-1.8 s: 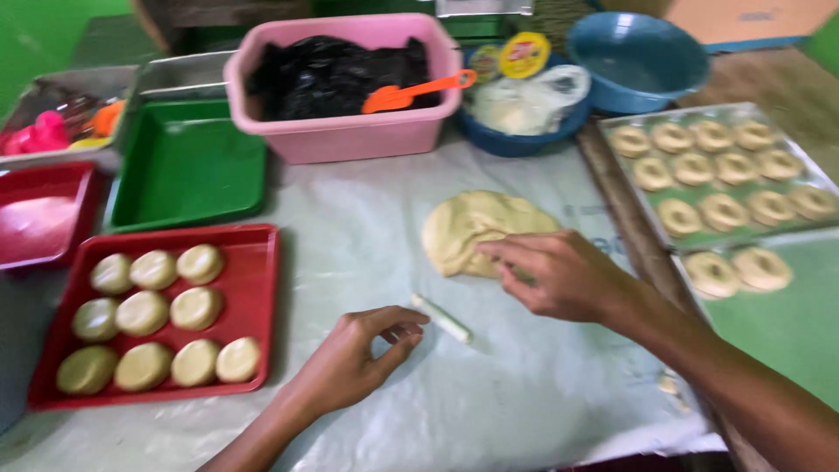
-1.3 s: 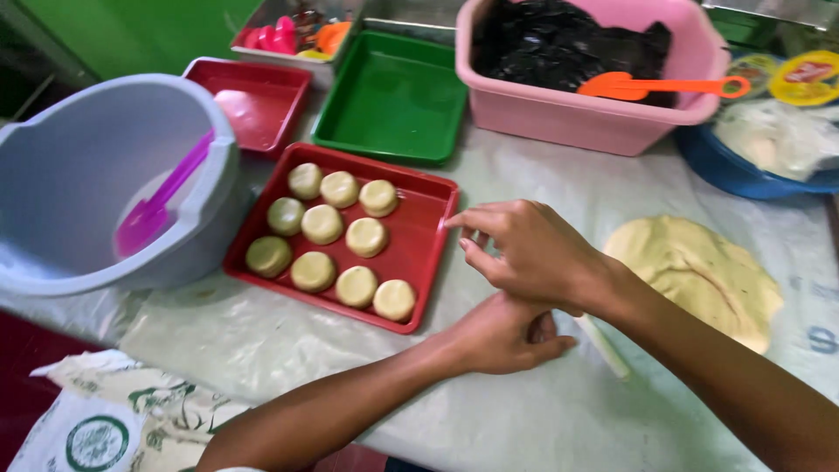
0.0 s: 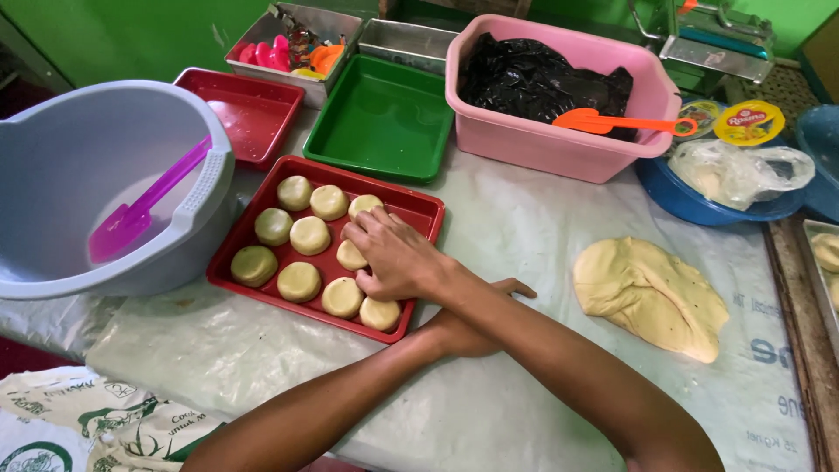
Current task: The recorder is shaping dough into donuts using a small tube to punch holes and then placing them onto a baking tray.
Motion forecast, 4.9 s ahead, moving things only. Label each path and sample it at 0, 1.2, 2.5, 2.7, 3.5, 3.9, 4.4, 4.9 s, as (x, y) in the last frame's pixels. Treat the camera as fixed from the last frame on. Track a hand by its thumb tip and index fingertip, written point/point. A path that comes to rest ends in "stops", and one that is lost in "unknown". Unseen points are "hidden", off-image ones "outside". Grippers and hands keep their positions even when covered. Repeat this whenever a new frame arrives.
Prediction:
round dough ball: (355, 254) (536, 275) (527, 292) (514, 285) (526, 295) stops
small white tube: (580, 343) (580, 343) (580, 343) (580, 343) (573, 267) (548, 282) stops
left hand: (510, 315)/(515, 311) (535, 272)/(537, 269) (552, 292)/(546, 278) (539, 283)/(532, 273) (542, 324)/(546, 281) (550, 328)/(545, 281) (550, 325)/(545, 279) (552, 295)/(552, 279)
right hand: (363, 273)/(352, 238) (560, 266)/(553, 248) (535, 310)/(543, 268) (549, 322)/(555, 259) (598, 266)/(608, 242) (570, 281)/(573, 262) (564, 283)/(562, 267) (563, 283)/(564, 269)

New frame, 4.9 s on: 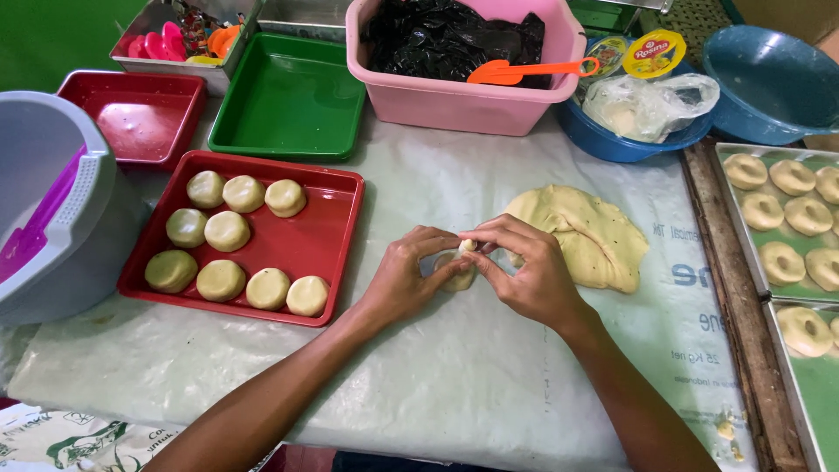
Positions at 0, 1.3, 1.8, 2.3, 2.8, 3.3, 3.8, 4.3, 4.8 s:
left hand: (464, 265)/(465, 249) (460, 270)/(458, 257) (462, 305)/(463, 232) (463, 305)/(461, 228) (458, 303)/(458, 222) (460, 303)/(457, 220) (460, 303)/(456, 220) (467, 288)/(464, 247) (468, 278)/(468, 267)
right hand: (465, 252)/(463, 238) (455, 261)/(449, 247) (458, 264)/(461, 246) (457, 264)/(458, 251) (452, 265)/(453, 252) (451, 268)/(464, 256) (451, 266)/(464, 255) (455, 262)/(459, 252) (473, 241)/(468, 246)

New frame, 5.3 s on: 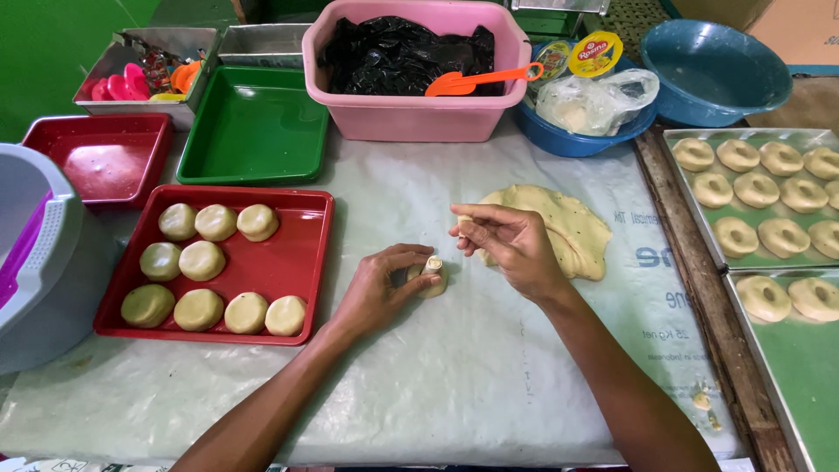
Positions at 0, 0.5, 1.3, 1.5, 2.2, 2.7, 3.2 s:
small dough scrap: (464, 220) (501, 216) (499, 239) (497, 238) (512, 221) hidden hidden
right hand: (463, 226)/(453, 209) (500, 222)/(495, 210) (504, 237)/(499, 234) (509, 237)/(499, 241) (520, 219)/(514, 212) (511, 238)/(503, 235) (512, 234)/(506, 228)

